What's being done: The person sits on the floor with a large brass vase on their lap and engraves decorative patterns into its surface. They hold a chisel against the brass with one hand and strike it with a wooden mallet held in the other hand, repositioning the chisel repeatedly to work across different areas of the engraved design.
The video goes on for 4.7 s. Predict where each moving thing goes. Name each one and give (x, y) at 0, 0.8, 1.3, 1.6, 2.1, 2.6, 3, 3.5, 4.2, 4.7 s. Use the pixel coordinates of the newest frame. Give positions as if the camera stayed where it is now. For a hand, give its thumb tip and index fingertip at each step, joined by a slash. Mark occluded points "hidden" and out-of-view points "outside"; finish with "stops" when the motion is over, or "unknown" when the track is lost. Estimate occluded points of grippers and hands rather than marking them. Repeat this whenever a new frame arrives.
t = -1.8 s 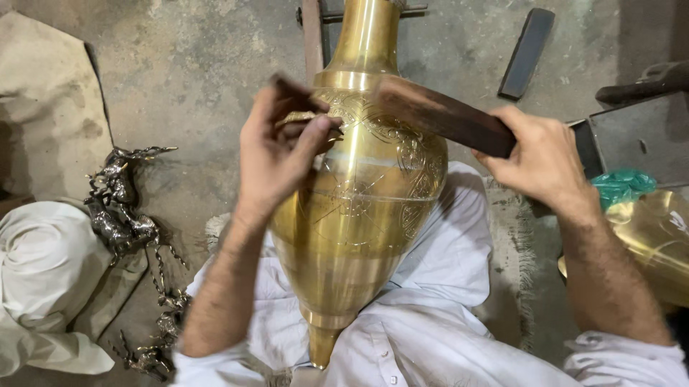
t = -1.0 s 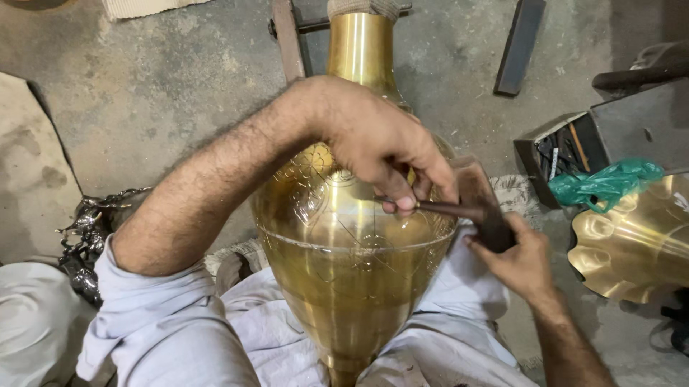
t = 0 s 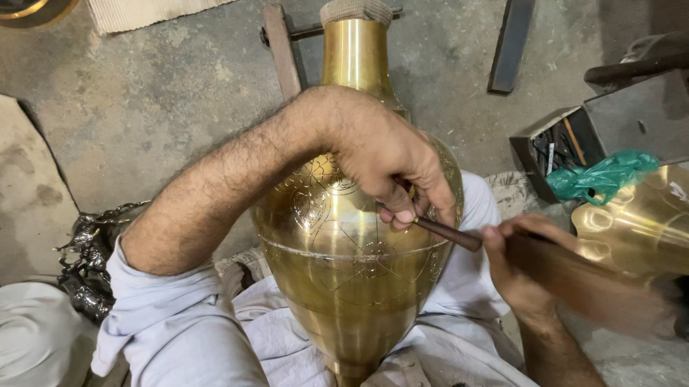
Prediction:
small dark metal chisel: (437, 228) (443, 213) (439, 203) (436, 196) (432, 192) (426, 182) (419, 176) (411, 178) (408, 172) (403, 175)
flat wooden mallet: (581, 282) (595, 218) (609, 204) (507, 188) (539, 178) (615, 146) (573, 122) (630, 94) (537, 111) (560, 107)
left hand: (404, 227)/(452, 235) (409, 215)/(452, 218) (407, 210)/(451, 203) (407, 212)/(452, 197) (406, 207)/(448, 191) (404, 201)/(441, 181) (398, 197)/(434, 171) (393, 201)/(437, 170) (389, 193)/(431, 162) (384, 198)/(428, 166)
right hand: (486, 232)/(528, 223) (487, 215)/(511, 210) (488, 213)/(517, 199) (487, 207)/(514, 193) (488, 203)/(513, 188) (503, 195)/(525, 179) (502, 177)/(520, 160) (501, 168)/(518, 153) (495, 151)/(515, 139) (501, 154)/(519, 138)

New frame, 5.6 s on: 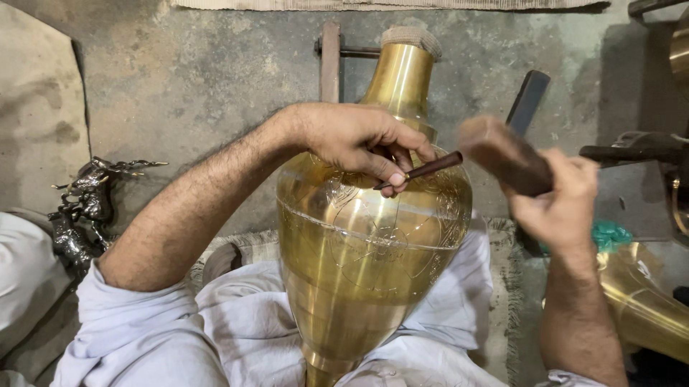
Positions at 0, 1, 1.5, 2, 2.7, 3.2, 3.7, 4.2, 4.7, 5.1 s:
small dark metal chisel: (422, 170) (411, 166) (404, 161) (391, 155) (361, 149) (346, 157) (364, 159) (383, 162) (393, 154) (411, 152)
flat wooden mallet: (508, 158) (529, 133) (528, 114) (532, 89) (449, 73) (410, 40) (547, 113) (482, 83) (418, 53) (445, 53)
left hand: (403, 186)/(443, 170) (393, 186)/(434, 161) (387, 180)/(418, 154) (380, 174)/(403, 140) (360, 173)/(367, 138) (355, 179)/(352, 150) (373, 182)/(363, 154) (398, 180)/(382, 157) (404, 174)/(394, 144) (416, 174)/(412, 140)
right hand: (505, 178)/(522, 170) (510, 167)/(528, 159) (510, 161)/(529, 147) (508, 148)/(522, 129) (499, 114)/(500, 69) (483, 96)/(473, 65) (517, 150)/(540, 117) unknown

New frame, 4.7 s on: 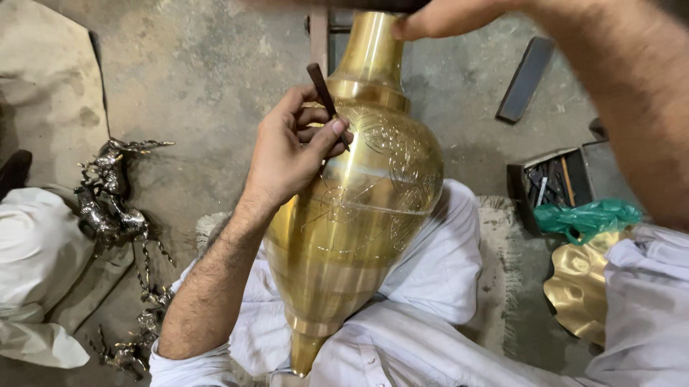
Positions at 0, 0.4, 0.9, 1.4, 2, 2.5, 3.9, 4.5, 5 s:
small dark metal chisel: (328, 104) (344, 101) (353, 101) (357, 102) (359, 108) (359, 112) (354, 126) (357, 131) (355, 136)
flat wooden mallet: (350, 3) outside (384, 37) (439, 13) (443, 22) (451, 28) (413, 50) (403, 70) (417, 66)
left hand: (339, 124)/(331, 95) (348, 122)/(348, 90) (354, 123)/(360, 89) (355, 126)/(366, 91) (357, 129)/(368, 93) (355, 134)/(366, 100) (352, 149)/(361, 113) (352, 153)/(362, 115) (353, 160)/(361, 119)
right hand: (419, 49)/(418, 18) (410, 56)/(402, 5) (415, 74)/(417, 35) (419, 86)/(426, 51) (426, 88)/(430, 48) (425, 89)/(435, 54) (424, 95)/(422, 43) (423, 100)/(424, 57) (427, 102)/(429, 61)

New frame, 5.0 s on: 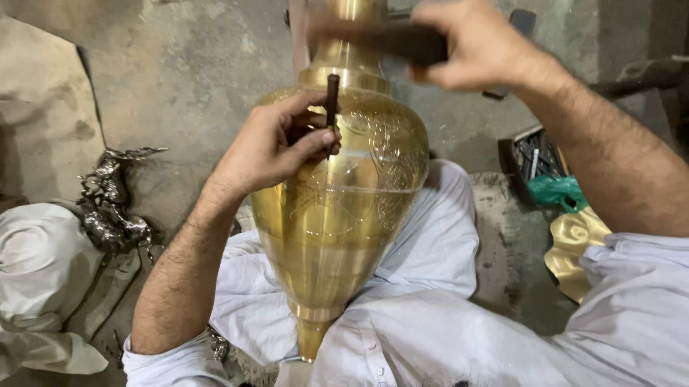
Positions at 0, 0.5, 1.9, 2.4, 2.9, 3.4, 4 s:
small dark metal chisel: (331, 113) (326, 111) (324, 122) (326, 124) (325, 132) (328, 139) (371, 95)
flat wooden mallet: (382, 38) (447, 43) (429, 27) (433, 23) (464, 26) (466, 46) (473, 209)
left hand: (330, 136)/(335, 96) (325, 135)/(329, 100) (324, 145)/(327, 109) (324, 146)/(329, 110) (322, 156)/(326, 118) (322, 164)/(328, 127) (355, 124)/(373, 95)
right hand: (396, 73)/(393, 32) (397, 64)/(409, 48) (403, 71)/(394, 0) (416, 74)/(418, 31) (414, 76)/(427, 43) (423, 97)/(433, 56) (416, 207)/(428, 194)

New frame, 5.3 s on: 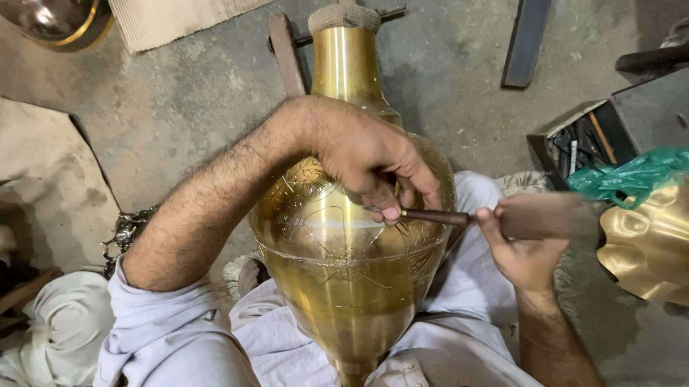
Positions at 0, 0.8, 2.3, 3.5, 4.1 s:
small dark metal chisel: (426, 215) (418, 210) (397, 181) (388, 177) (361, 166)
flat wooden mallet: (538, 217) (498, 211) (588, 97) (497, 120) (532, 79)
left hand: (390, 226)/(437, 222) (384, 219)/(434, 210) (377, 210)/(413, 180) (373, 206)/(404, 168) (358, 199)/(370, 154)
right hand: (485, 212)/(508, 198) (483, 212)/(502, 207) (511, 171)/(527, 148) (496, 163)/(517, 145) (488, 139)/(504, 87)

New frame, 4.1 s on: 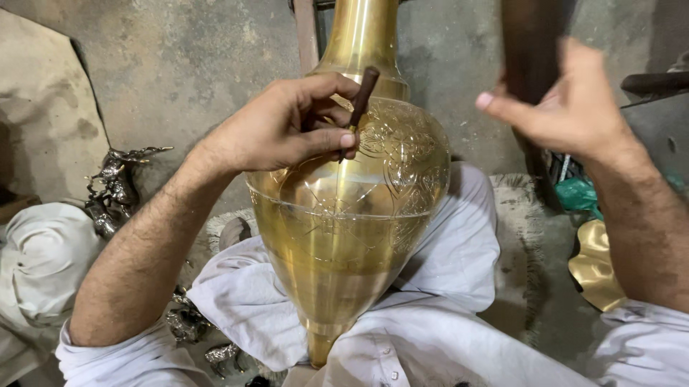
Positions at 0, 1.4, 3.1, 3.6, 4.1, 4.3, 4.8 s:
small dark metal chisel: (358, 111) (324, 135) (335, 132) (339, 133) (347, 136) (347, 131) (357, 134)
flat wooden mallet: (533, 59) (315, 67) (279, 14) (280, 46) (314, 62) (326, 69) (345, 64)
left hand: (350, 142)/(369, 102) (341, 150)/(322, 129) (354, 152)/(339, 133) (356, 153)/(341, 136) (362, 153)/(350, 132) (363, 152)/(352, 129) (370, 154)/(358, 132)
right hand: (482, 113)/(506, 66) (361, 68)/(359, 46) (347, 68)/(366, 56) (351, 56)/(355, 43) unknown

